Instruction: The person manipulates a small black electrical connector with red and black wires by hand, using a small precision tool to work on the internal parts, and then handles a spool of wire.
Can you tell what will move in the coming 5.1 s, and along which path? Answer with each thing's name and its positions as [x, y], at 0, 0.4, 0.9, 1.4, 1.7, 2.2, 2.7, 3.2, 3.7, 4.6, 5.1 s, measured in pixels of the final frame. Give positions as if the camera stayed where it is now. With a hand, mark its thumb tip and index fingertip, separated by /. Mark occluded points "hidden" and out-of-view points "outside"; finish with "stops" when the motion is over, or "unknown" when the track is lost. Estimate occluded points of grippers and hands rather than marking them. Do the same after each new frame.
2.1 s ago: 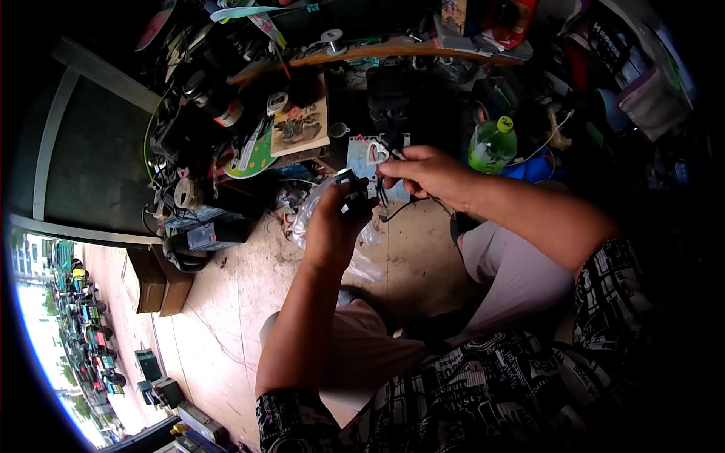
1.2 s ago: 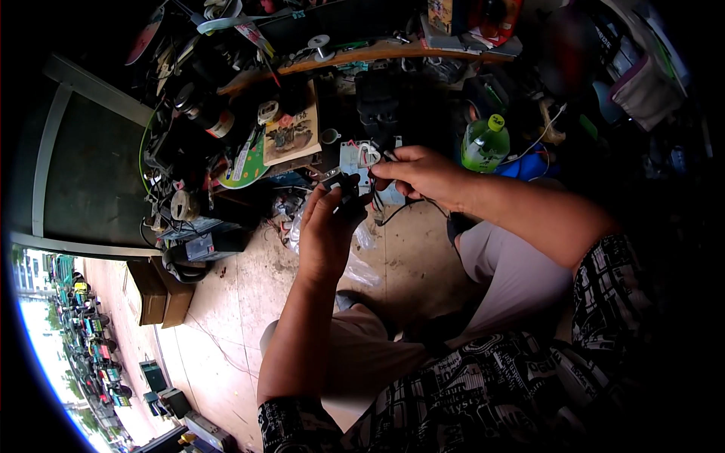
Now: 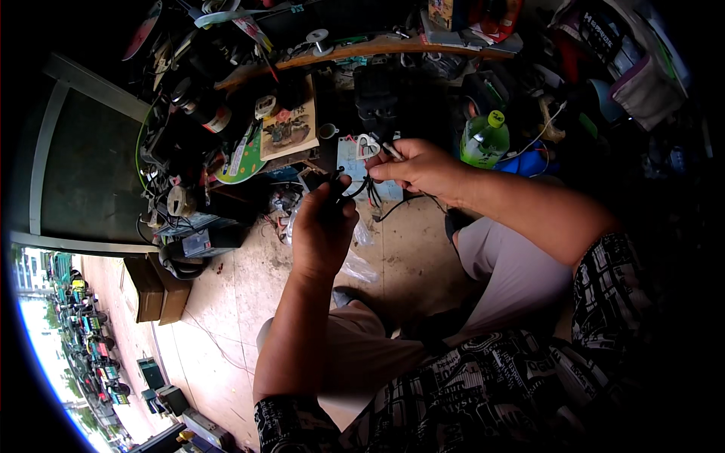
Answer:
small black connector with short wires: [334, 195] [335, 191] [339, 195] [339, 199] [338, 199] [340, 197] [303, 173] [252, 161] [252, 145] [237, 152] [237, 152]
dark gray device with orange button: hidden hidden hidden hidden hidden hidden hidden hidden [239, 160] [334, 143] [333, 147]
white heart-shaped tool: [367, 147] [367, 145] [365, 153] [359, 165] [359, 167] [364, 175] [367, 146] [351, 163] [351, 154] hidden hidden
white charging cable: [530, 143] [531, 142] [532, 142] [530, 144] [530, 145] [534, 139] [526, 141] [516, 130] [516, 121] [539, 139] [539, 139]
left hand: [320, 186]/[334, 177] [326, 186]/[338, 177] [343, 193]/[348, 185] [350, 198]/[356, 191] [348, 201]/[358, 194] [357, 207]/[367, 196] [299, 180]/[305, 174] [249, 163]/[249, 161] [252, 153]/[250, 150] [330, 151]/[325, 126] [337, 154]/[324, 131]
right hand: [373, 170]/[374, 169] [372, 172]/[371, 170] [369, 178]/[366, 174] [369, 186]/[366, 186] [370, 186]/[368, 190] [374, 195]/[375, 198] [374, 162]/[381, 173] [366, 154]/[357, 176] [365, 146]/[356, 163] [375, 130]/[354, 138] [361, 141]/[358, 144]

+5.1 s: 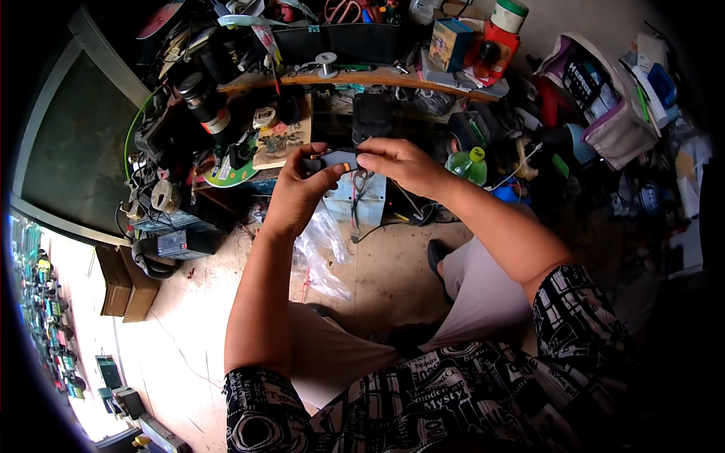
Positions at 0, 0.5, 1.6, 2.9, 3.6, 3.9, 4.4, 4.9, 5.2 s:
left hand: [338, 169]/[326, 147] [342, 168]/[332, 150] [336, 162]/[333, 149] [326, 158]/[330, 157] [327, 159]/[333, 159] [321, 157]/[338, 158] [325, 157]/[343, 158] stops

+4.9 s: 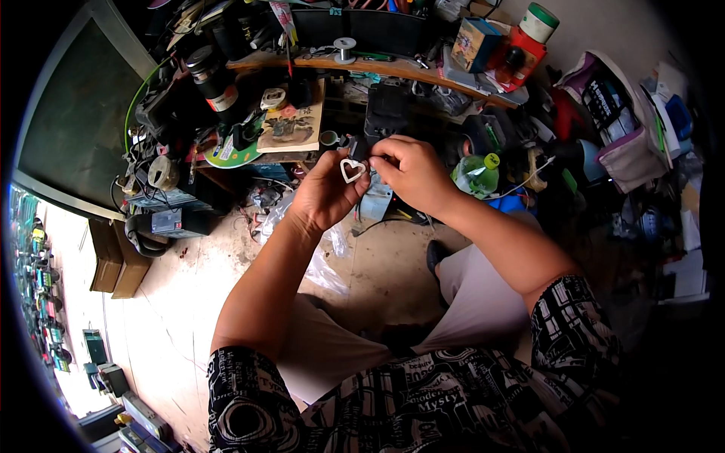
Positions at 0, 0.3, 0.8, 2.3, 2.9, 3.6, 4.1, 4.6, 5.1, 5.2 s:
dark gray device with orange button: [358, 151] [358, 151] [357, 151] [344, 144] [347, 153] [354, 137] stops
white heart-shaped tool: [351, 170] [352, 172] [351, 172] [380, 154] [373, 168] [349, 170] stops
left hand: [339, 148]/[352, 151] [337, 151]/[354, 154] [341, 149]/[351, 155] [346, 163]/[346, 143] [352, 178]/[354, 156] [339, 146]/[353, 142] [339, 150]/[350, 143] [341, 155]/[354, 150] [340, 153]/[354, 149] [337, 149]/[353, 146]

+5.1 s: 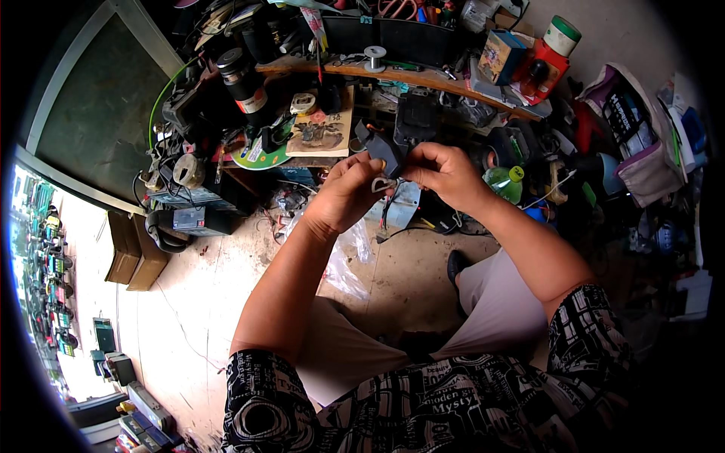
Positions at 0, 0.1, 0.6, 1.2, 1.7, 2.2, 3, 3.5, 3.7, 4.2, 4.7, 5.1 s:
left hand: [374, 161]/[387, 158] [370, 157]/[386, 155] [368, 157]/[385, 155] [364, 156]/[384, 157] [368, 155]/[384, 156] [366, 156]/[384, 159] [366, 156]/[378, 153] [363, 156]/[378, 153] [364, 156]/[378, 154] [361, 153]/[382, 154] [372, 154]/[390, 159] [386, 173]/[389, 172]

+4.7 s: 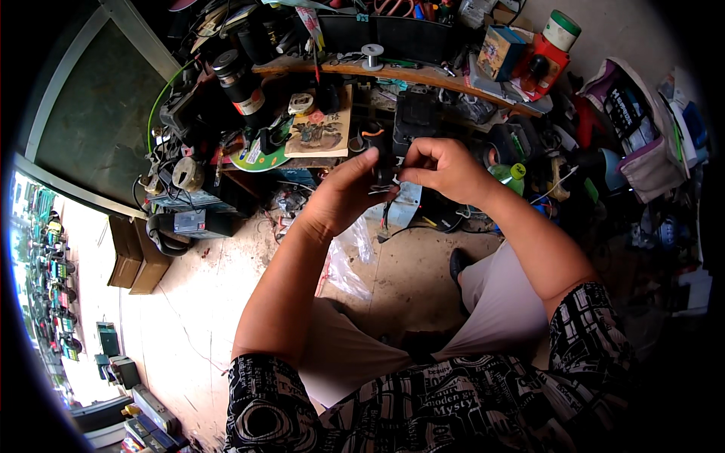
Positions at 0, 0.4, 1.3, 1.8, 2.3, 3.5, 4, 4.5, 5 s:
dark gray device with orange button: [377, 153] [373, 158] [345, 146] [352, 158] [353, 167] [357, 182] [375, 167] [388, 173] [376, 190]
white heart-shaped tool: [379, 189] [380, 194] hidden hidden hidden hidden hidden [409, 184] [389, 208]
white charging cable: [547, 193] [548, 193] [471, 201] [471, 199] [511, 169] [526, 201] [541, 206] [559, 197] [559, 197]
left hand: [372, 154]/[390, 159] [386, 173]/[390, 171] [350, 159]/[358, 158] [355, 169]/[361, 172] [368, 184]/[360, 177] [348, 173]/[356, 183] [360, 175]/[381, 176] [378, 176]/[388, 175] [367, 187]/[374, 189]
right hand: [405, 179]/[410, 172] [407, 185]/[413, 177] [424, 152]/[429, 150] [443, 136]/[446, 135] [530, 99]/[525, 109] [537, 224]/[540, 222] [543, 185]/[544, 179] [427, 193]/[428, 185] [405, 225]/[400, 211]

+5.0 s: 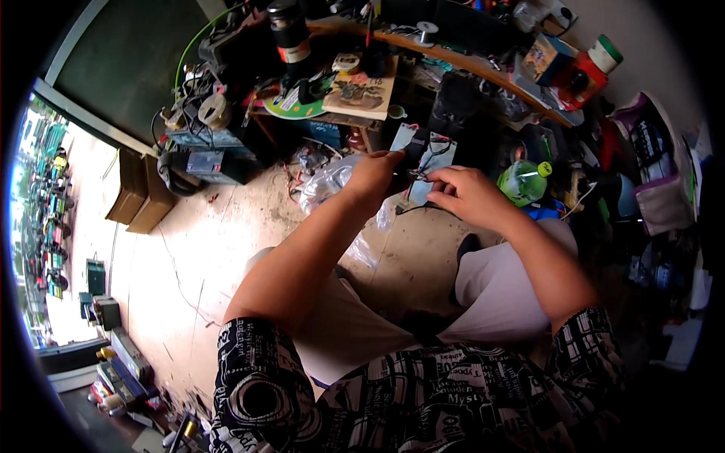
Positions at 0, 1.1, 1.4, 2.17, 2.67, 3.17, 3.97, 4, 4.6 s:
left hand: [403, 151]/[408, 156] [375, 224]/[371, 207] [358, 222]/[357, 208] [358, 221]/[358, 207] [365, 224]/[365, 208] stops
right hand: [435, 196]/[431, 181] [443, 225]/[439, 212] [439, 228]/[432, 212] [470, 215]/[440, 207] [459, 211]/[431, 201] [460, 208]/[426, 194] [508, 128]/[500, 92] [510, 128]/[501, 92] [485, 136]/[491, 101]

